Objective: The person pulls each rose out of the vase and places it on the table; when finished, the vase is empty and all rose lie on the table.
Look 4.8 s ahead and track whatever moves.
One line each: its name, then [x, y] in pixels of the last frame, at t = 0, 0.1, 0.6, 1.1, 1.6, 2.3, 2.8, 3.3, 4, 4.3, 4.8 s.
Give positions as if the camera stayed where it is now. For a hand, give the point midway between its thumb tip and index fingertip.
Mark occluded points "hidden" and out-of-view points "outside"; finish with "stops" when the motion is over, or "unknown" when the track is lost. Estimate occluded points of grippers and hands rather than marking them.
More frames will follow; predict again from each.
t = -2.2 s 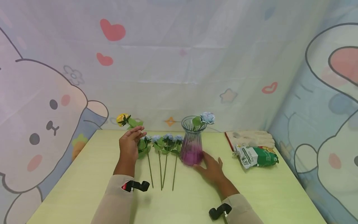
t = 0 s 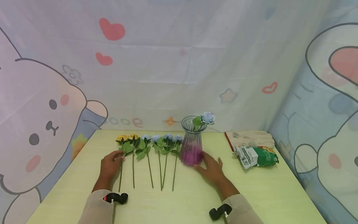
left hand: [125, 151] [126, 151] [126, 151] [129, 143] [148, 138] [172, 132] [182, 144] [182, 146] [183, 150] stops

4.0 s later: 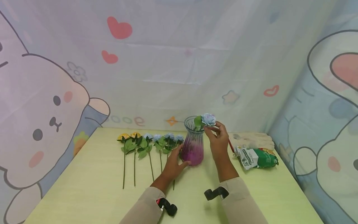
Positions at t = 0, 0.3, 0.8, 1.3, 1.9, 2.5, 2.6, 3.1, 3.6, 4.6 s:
light blue rose: [199, 127] [196, 126] [197, 126] [200, 122] [214, 118] [215, 119] [215, 119] [217, 114] [219, 115] [230, 111]
right hand: [205, 124] [201, 122] [198, 123] [200, 121] [213, 113] [209, 119] [208, 120] [211, 116] [208, 117] [214, 114]

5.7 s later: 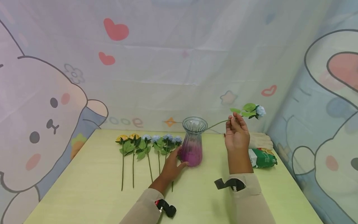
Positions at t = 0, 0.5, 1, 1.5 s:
light blue rose: [241, 117] [230, 128] [214, 144] [210, 153]
right hand: [229, 116] [223, 128] [209, 145] [204, 153]

